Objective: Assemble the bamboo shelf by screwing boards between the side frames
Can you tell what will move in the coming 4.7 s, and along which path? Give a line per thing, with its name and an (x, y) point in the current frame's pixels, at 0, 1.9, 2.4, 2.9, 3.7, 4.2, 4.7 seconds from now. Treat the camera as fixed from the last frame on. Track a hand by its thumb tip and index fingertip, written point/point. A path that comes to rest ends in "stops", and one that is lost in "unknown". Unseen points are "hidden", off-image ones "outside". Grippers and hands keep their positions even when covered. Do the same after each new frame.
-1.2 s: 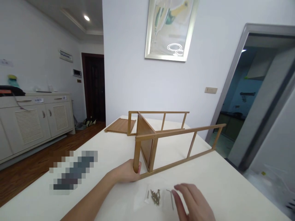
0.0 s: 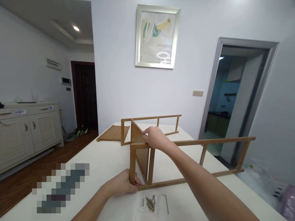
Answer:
bamboo ladder-style side frame: (194, 161) (172, 151) (171, 151) (173, 152) (172, 154) (171, 152) (169, 152)
left hand: (134, 191)/(141, 187) (140, 188)/(138, 190) (139, 188)/(136, 190) stops

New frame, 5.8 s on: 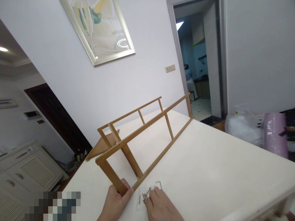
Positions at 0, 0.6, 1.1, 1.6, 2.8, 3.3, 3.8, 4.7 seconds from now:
brass-colored screw: hidden hidden hidden hidden hidden hidden (137, 180) (137, 165)
right hand: (150, 198)/(148, 204) (149, 198)/(147, 204) (147, 197)/(146, 202) (151, 198)/(146, 202) (151, 199)/(137, 193) unknown

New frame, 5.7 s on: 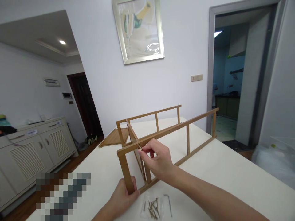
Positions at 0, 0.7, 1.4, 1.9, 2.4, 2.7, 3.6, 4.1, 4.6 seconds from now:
right hand: (141, 148)/(144, 154) (139, 145)/(144, 149) (140, 146)/(144, 150) (140, 146)/(139, 148) (142, 147)/(139, 149) (142, 147)/(140, 149) (144, 149)/(144, 151) (141, 148)/(141, 149) (140, 147)/(140, 148)

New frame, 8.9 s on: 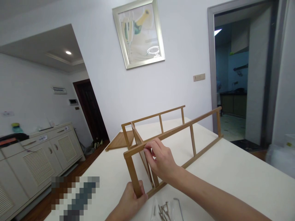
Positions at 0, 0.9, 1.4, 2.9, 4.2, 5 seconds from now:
left hand: (148, 194)/(141, 197) (146, 194)/(141, 195) (146, 194)/(141, 195) (145, 147)/(146, 148) (145, 146)/(145, 146) (146, 146)/(144, 145)
right hand: (148, 148)/(146, 150) (144, 152)/(148, 153) (169, 173)/(169, 175) (167, 178)/(167, 184) stops

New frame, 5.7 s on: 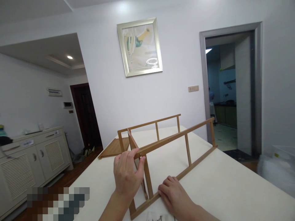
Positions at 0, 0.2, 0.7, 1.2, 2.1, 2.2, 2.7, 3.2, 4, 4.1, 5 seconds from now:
silver L-shaped hex key: hidden hidden outside outside (173, 220) (173, 219) outside outside (173, 204) (173, 202) hidden
left hand: (141, 155)/(140, 150) (141, 155)/(140, 154) (140, 154)/(142, 154) (140, 155)/(140, 151) (138, 157)/(139, 150) (137, 158)/(139, 151) (135, 160)/(131, 152) (127, 158)/(124, 151) (105, 155)/(119, 148) (106, 153)/(120, 148) (173, 196)/(175, 205)
right hand: (160, 189)/(161, 195) (161, 189)/(161, 195) (160, 189)/(162, 196) (164, 185)/(158, 184) outside outside outside outside unknown

